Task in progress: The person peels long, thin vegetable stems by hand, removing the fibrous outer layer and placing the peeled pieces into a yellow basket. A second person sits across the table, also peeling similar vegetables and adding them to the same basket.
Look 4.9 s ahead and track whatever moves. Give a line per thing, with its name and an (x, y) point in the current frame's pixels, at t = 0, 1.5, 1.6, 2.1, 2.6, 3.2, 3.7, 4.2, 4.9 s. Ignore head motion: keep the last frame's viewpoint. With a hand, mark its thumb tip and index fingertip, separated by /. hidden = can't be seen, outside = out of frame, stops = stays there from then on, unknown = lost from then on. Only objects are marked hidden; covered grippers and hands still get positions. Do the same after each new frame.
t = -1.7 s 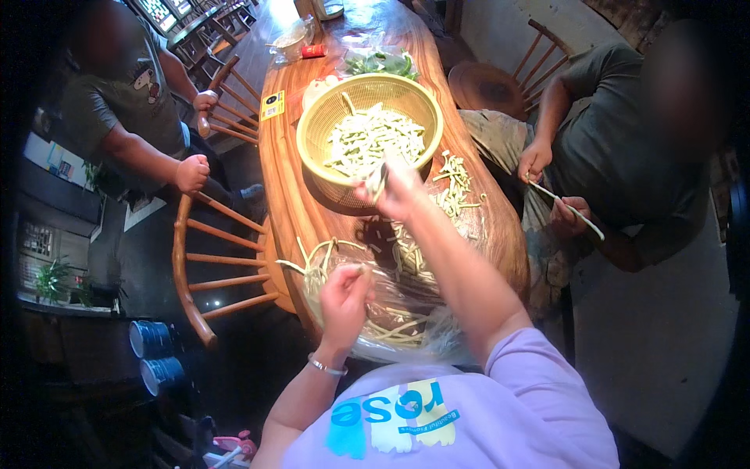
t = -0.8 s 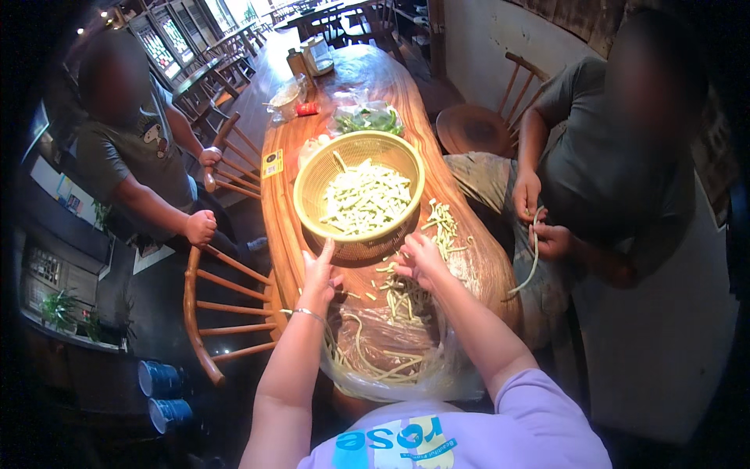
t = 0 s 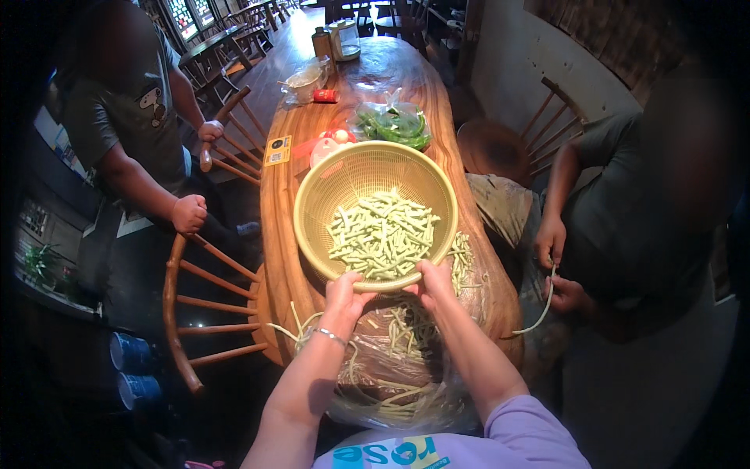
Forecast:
yellow plastic basket: (375, 217) (391, 238) stops
bunch of long pale green beans: (381, 395) (354, 401) (360, 407) (372, 400) (349, 434) (326, 445) (316, 424) (324, 396) (340, 403)
left hand: (360, 275)/(358, 264) (367, 432)/(370, 411) (369, 432)/(368, 404) (363, 422)/(356, 404) (384, 414)/(388, 390) (258, 361)/(283, 371) (276, 362)/(280, 351) (314, 361)/(321, 365) (333, 356)/(340, 342)
right hand: (416, 265)/(420, 250) (387, 413)/(387, 401) (389, 410)/(389, 395) (416, 387)/(410, 378) (374, 419)/(373, 407) (428, 384)/(404, 388) (403, 404)/(394, 399) (427, 355)/(421, 362) (371, 443)/(374, 438)

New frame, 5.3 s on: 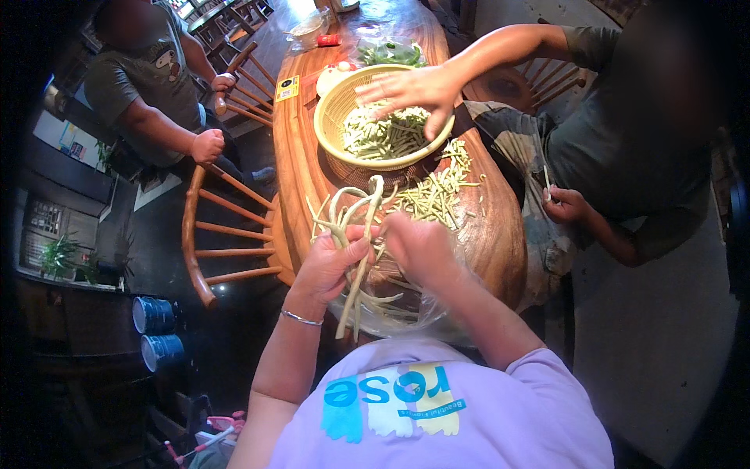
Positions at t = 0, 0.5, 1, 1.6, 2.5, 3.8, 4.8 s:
bunch of long pale green beans: (352, 240) (332, 225) (314, 231) (319, 228) (321, 232) (332, 233) (346, 232)
left hand: (367, 241)/(376, 231) (346, 220)/(343, 210) (323, 227)/(323, 225) (330, 226)/(331, 219) (322, 221)/(325, 211) (357, 235)/(358, 231) (365, 249)/(367, 249)
right hand: (387, 233)/(390, 227) (378, 266)/(364, 270) (418, 228)/(418, 230) (373, 245)/(373, 255) (365, 256)/(359, 267) (379, 229)/(375, 235) (370, 229)/(375, 221)

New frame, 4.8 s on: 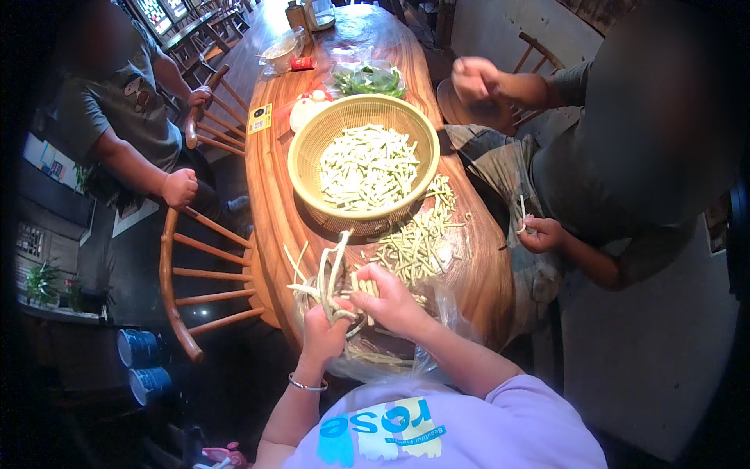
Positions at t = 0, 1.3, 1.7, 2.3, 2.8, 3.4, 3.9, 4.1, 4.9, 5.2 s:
bunch of long pale green beans: (329, 295) (312, 236) (329, 269) (318, 275) (320, 283) (323, 288) (315, 283) (320, 280) (350, 283) (349, 287)
left hand: (350, 310)/(352, 311) (311, 207)/(316, 211) (348, 255)/(351, 253) (333, 265)/(331, 254) (321, 264)/(321, 255) (325, 265)/(328, 264) (321, 265)/(317, 261) (324, 263)/(321, 257) (369, 281)/(370, 278) (370, 287)/(376, 284)
right hand: (354, 294)/(359, 282) (362, 174)/(368, 146) (394, 256)/(391, 249) (375, 286)/(377, 288) (372, 298)/(373, 298) (361, 279)/(358, 278) (384, 183)/(390, 172) (355, 274)/(355, 269) (382, 266)/(384, 261) (409, 250)/(407, 241)

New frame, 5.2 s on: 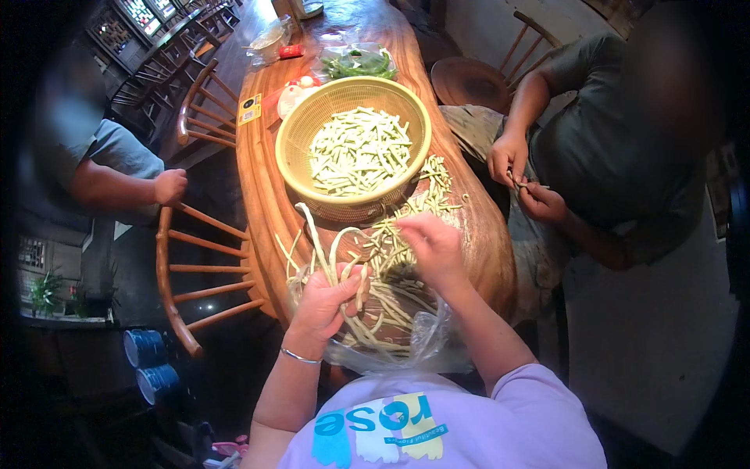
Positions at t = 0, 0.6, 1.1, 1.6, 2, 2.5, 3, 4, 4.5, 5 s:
bunch of long pale green beans: (337, 276) (341, 263) (311, 232) (318, 265) (312, 282) (298, 284) (306, 284) (284, 278) (274, 288) (293, 296)
left hand: (359, 275)/(366, 272) (366, 277)/(361, 274) (310, 194)/(310, 192) (302, 227)/(317, 218) (290, 247)/(304, 238) (266, 232)/(280, 223) (280, 234)/(291, 229) (281, 266)/(288, 261) (266, 267)/(276, 260) (283, 279)/(295, 281)
right hand: (400, 235)/(397, 225) (374, 275)/(379, 273) (417, 248)/(416, 243) (410, 253)/(404, 242) (375, 291)/(370, 291) (384, 324)/(375, 328) (431, 286)/(407, 293) (403, 267)/(405, 276) (398, 240)/(391, 231) (395, 249)/(391, 254)

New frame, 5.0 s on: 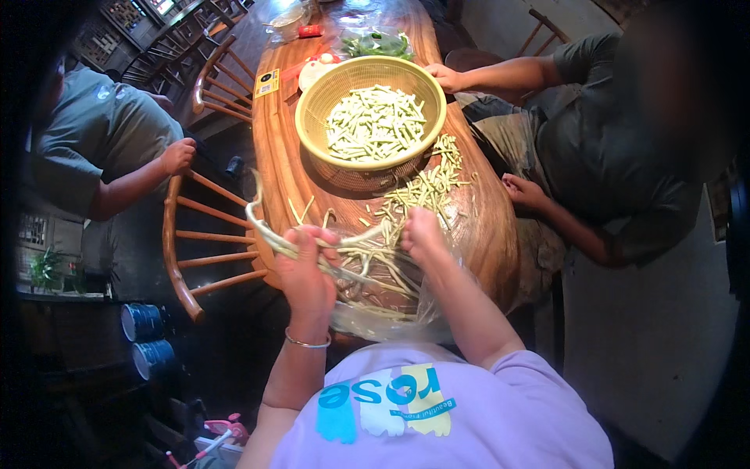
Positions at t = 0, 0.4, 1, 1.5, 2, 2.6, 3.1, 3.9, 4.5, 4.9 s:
bunch of long pale green beans: (308, 247) (311, 250) (317, 242) (321, 228) (334, 213) (306, 224) (313, 236) (295, 230) (306, 235) (295, 233)
left hand: (300, 229)/(311, 233) (305, 220)/(312, 222) (327, 224)/(338, 227) (357, 238)/(357, 237) (350, 202)/(350, 196) (287, 196)/(302, 192) (331, 227)/(335, 228) (288, 212)/(296, 208) (302, 219)/(308, 213) (290, 217)/(298, 220)
right hand: (404, 217)/(400, 221) (359, 253)/(354, 263) (354, 239)/(349, 253) (357, 226)/(358, 232) (405, 183)/(401, 178) (387, 267)/(377, 273) (398, 227)/(394, 233) (373, 253)/(366, 263) (358, 257)/(351, 264) (384, 219)/(381, 226)

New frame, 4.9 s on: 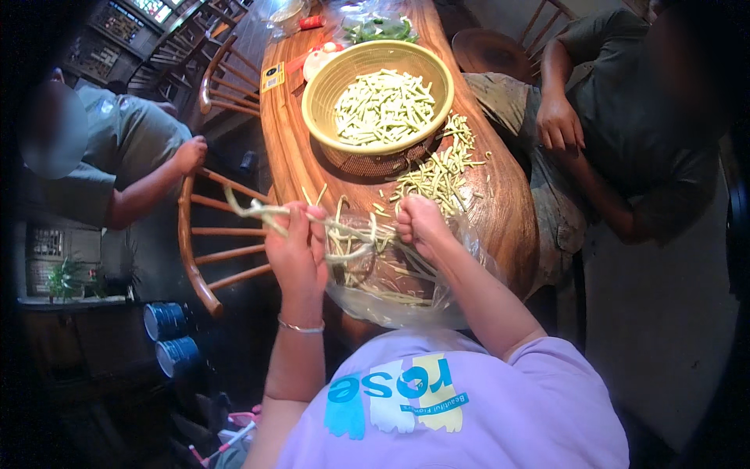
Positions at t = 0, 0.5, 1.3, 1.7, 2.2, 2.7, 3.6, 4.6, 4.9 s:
bunch of long pale green beans: (305, 220) (311, 219) (332, 232) (332, 226) (326, 221) (334, 224) (341, 228) (258, 208) (280, 205)
left hand: (298, 205)/(307, 207) (304, 202)/(311, 198) (328, 218)/(333, 215) (333, 216)/(332, 213) (333, 214)/(338, 213) (342, 215)/(341, 209) (322, 192)/(333, 180) (236, 203)/(238, 199) (259, 200)/(260, 196)
right hand: (399, 203)/(396, 210) (372, 221)/(368, 231) (397, 162)/(391, 169) (368, 204)/(369, 207) (388, 198)/(386, 205) (364, 224)/(366, 223) (368, 267)/(362, 273) (411, 214)/(403, 200) (359, 234)/(346, 236)

